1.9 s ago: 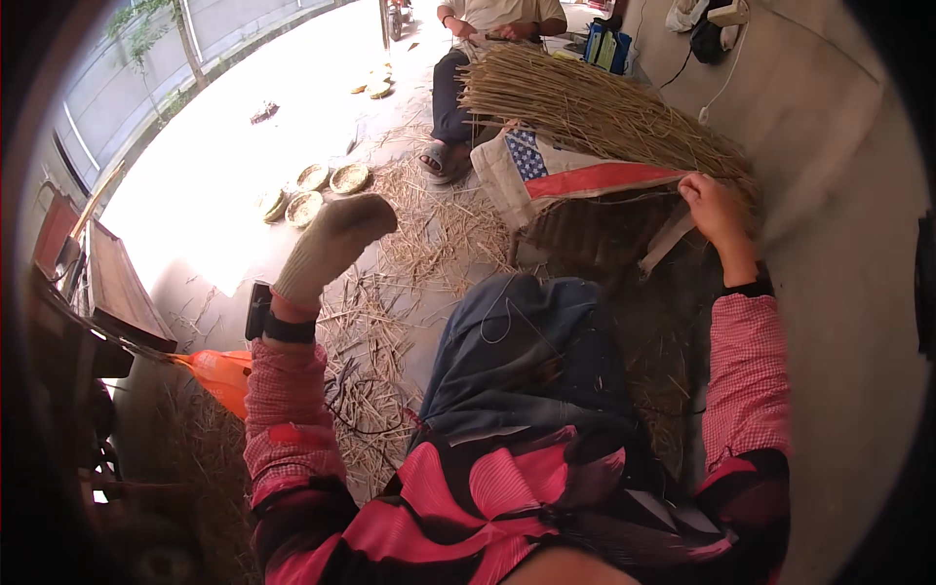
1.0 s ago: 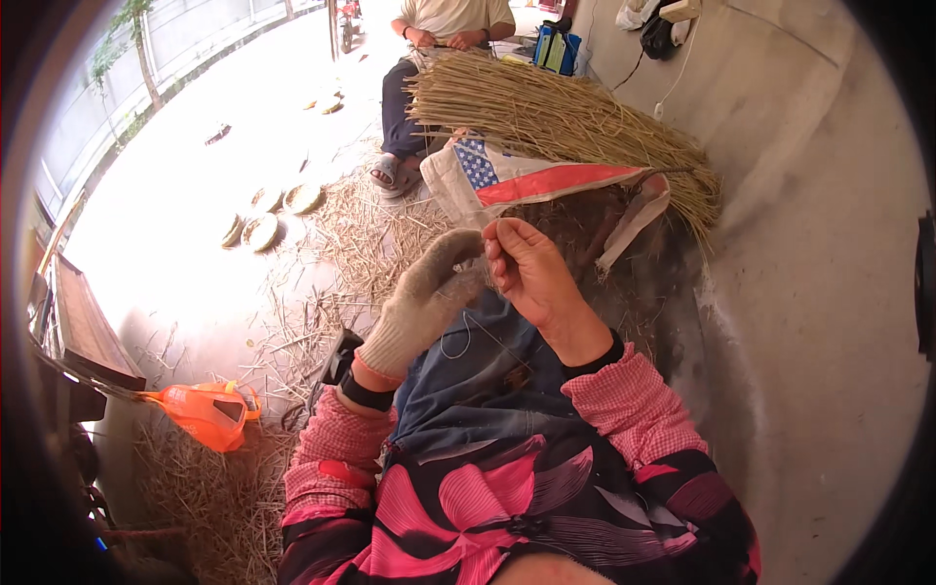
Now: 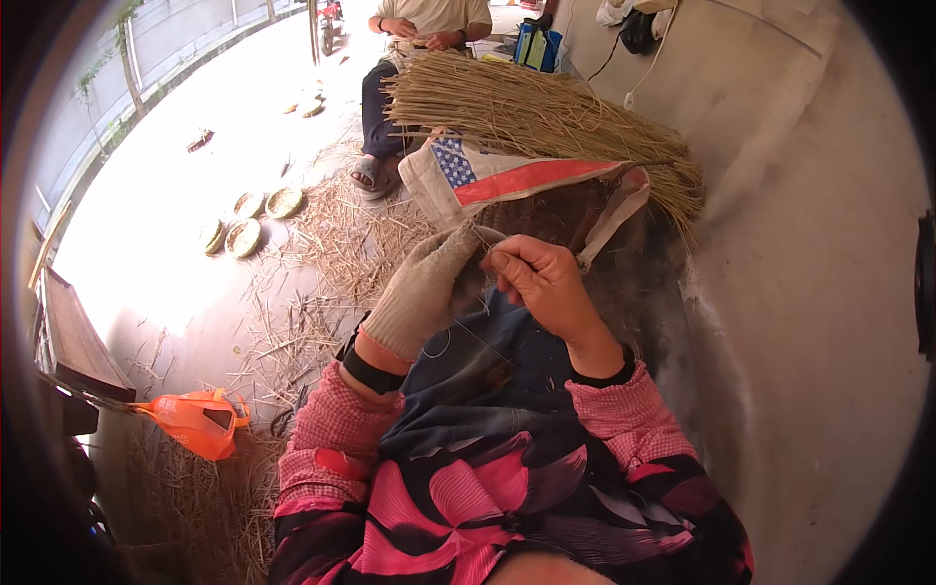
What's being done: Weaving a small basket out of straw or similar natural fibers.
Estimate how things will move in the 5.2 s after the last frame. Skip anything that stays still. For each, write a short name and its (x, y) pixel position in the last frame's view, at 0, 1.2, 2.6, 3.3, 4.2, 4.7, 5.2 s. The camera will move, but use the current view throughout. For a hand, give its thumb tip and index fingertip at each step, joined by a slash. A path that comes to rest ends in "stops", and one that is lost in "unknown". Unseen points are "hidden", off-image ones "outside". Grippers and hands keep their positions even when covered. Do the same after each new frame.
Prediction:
thin straw strand: (484, 249) (516, 234) (591, 211) (605, 206) (456, 224) (505, 235) (558, 204)
left hand: (493, 256)/(494, 242) (506, 255)/(510, 237) (374, 305)/(367, 309) (351, 319)/(345, 324) (449, 232)/(469, 201) (246, 170)/(260, 172) (152, 270)/(156, 288)
right hand: (493, 256)/(484, 263) (522, 226)/(503, 212) (634, 184)/(612, 177) (643, 178)/(624, 171) (459, 229)/(447, 236) (510, 201)/(502, 208) (582, 202)/(577, 206)

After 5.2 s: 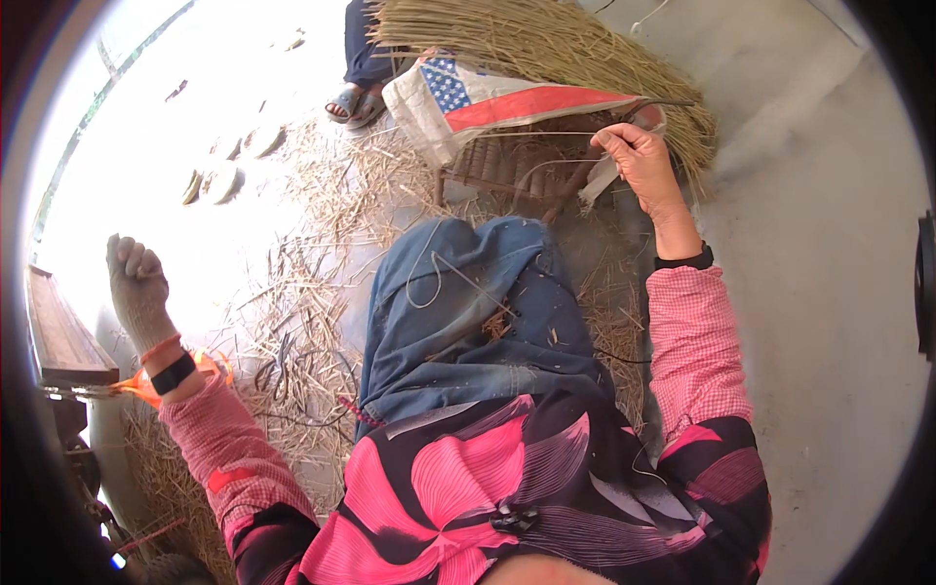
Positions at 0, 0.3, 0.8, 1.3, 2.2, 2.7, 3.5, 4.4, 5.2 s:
thin straw strand: (570, 135) (605, 120) (634, 105) hidden hidden hidden hidden hidden hidden
needle with looped white string: (434, 275) (434, 275) (434, 275) (434, 275) (443, 271) (447, 267) (455, 261) (450, 244) hidden
left hand: (114, 239)/(119, 257) (120, 255)/(125, 253) (112, 282)/(117, 289) (94, 294)/(99, 300) (161, 241)/(168, 236) unknown
right hand: (598, 134)/(592, 138) (625, 121)/(622, 123) (646, 101)/(643, 101) (442, 134)/(437, 116) (478, 275)/(484, 265) (484, 264)/(488, 259) (490, 257)/(491, 255) (399, 187)/(397, 192) (709, 99)/(712, 108)

